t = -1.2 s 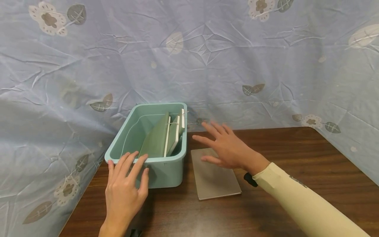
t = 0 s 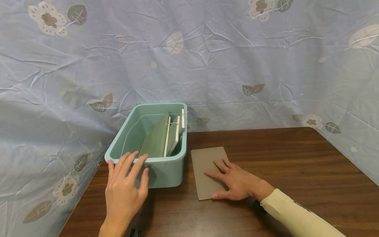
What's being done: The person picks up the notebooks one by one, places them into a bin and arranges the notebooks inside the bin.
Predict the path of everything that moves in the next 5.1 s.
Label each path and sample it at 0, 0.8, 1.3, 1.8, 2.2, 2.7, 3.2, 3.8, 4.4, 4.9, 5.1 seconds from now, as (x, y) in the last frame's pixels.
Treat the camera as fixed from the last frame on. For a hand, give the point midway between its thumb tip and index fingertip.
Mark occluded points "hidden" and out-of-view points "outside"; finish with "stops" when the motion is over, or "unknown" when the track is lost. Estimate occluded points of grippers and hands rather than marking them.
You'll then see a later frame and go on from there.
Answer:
gray-brown notebook: (214, 173) (214, 173) (213, 173) (214, 170) (213, 170) (214, 169) (214, 169) (210, 164) (212, 162) (213, 147) (215, 139)
right hand: (203, 180) (203, 183) (202, 183) (203, 177) (204, 170) (205, 170) (210, 163) (211, 158) (210, 152) (213, 138) (216, 130)

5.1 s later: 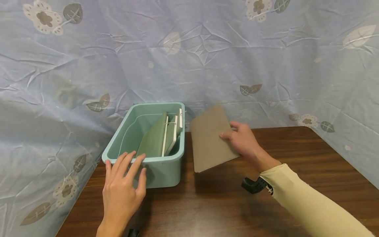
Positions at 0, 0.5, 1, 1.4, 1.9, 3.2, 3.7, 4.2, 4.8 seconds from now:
gray-brown notebook: (213, 139) (213, 123) (203, 118) (199, 118) (191, 118) (170, 120) (175, 122) (175, 122) (166, 119)
right hand: (213, 130) (215, 116) (207, 111) (203, 110) (197, 112) (171, 113) (173, 112) (174, 126) (176, 129)

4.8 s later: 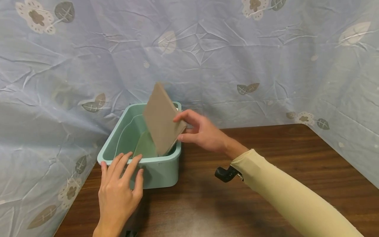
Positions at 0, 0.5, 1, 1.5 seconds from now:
gray-brown notebook: (162, 119) (146, 139) stops
right hand: (171, 129) (174, 121) (177, 122) unknown

